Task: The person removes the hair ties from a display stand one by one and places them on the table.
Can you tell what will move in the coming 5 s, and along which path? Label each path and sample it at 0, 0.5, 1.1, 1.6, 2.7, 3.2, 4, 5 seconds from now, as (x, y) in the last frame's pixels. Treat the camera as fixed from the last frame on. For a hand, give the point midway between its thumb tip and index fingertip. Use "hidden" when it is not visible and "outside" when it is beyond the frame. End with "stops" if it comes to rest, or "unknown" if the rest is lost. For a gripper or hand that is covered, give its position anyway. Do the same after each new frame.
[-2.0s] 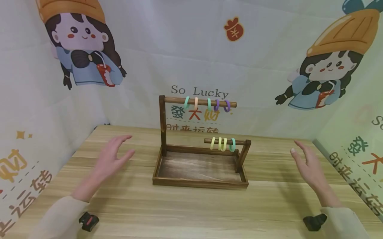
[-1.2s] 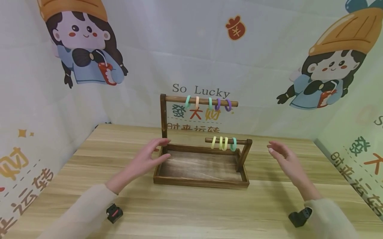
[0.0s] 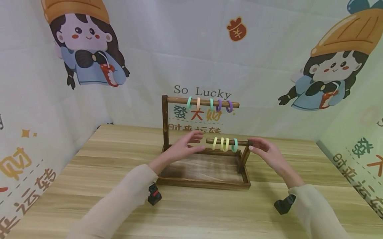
yellow hair tie: (214, 143) (214, 143) (216, 142) (211, 140) (188, 152) (177, 165) (165, 186) (141, 192)
left hand: (199, 138) (209, 138) (211, 137) (208, 137) (188, 149) (178, 162) (169, 181) (146, 188)

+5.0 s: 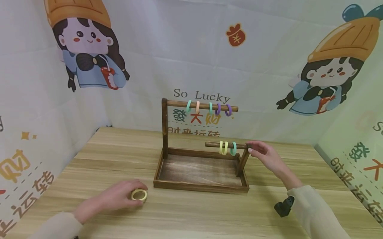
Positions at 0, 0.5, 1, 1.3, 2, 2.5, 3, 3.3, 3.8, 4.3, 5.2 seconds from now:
yellow hair tie: (139, 195) (124, 192) (115, 192) stops
left hand: (145, 191) (131, 188) (123, 188) (121, 188) (127, 186) (150, 181) (170, 180) (177, 176) (187, 167) (191, 158) (208, 141)

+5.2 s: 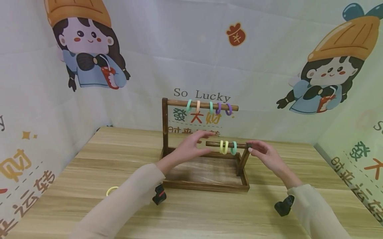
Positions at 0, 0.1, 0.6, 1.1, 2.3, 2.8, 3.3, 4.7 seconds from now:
yellow hair tie: (221, 147) (221, 147) (221, 147) (222, 146) (218, 144) (209, 141) (193, 140) (175, 172)
left hand: (209, 140) (211, 141) (215, 142) (217, 144) (216, 143) (206, 139) (192, 139) (175, 167)

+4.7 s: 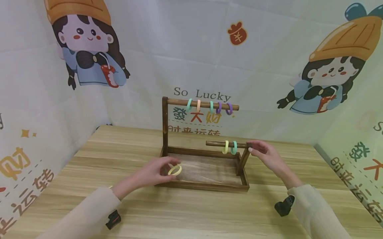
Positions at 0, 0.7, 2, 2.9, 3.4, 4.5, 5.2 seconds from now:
yellow hair tie: (175, 171) (163, 185) (140, 193) (140, 195) (140, 197) hidden hidden
left hand: (175, 166) (164, 180) (143, 189) (167, 179) (182, 173) (196, 159) (200, 142)

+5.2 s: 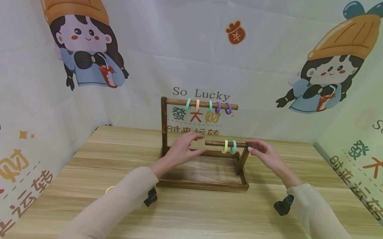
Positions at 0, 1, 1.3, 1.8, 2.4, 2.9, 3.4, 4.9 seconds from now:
yellow hair tie: (226, 147) (226, 147) (226, 147) (226, 145) (224, 144) (219, 143) (209, 142) (189, 164)
left hand: (200, 142) (220, 141) (221, 142) (223, 143) (220, 143) (215, 141) (207, 140) (190, 160)

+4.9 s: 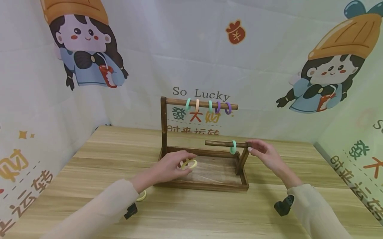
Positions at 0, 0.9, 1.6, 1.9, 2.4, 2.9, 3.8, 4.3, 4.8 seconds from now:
yellow hair tie: (189, 165) (178, 188) (167, 195) (166, 197) (164, 199) stops
left hand: (190, 160) (179, 183) (170, 192) (168, 193) (166, 193) (181, 183) (204, 159) (216, 144) (222, 140)

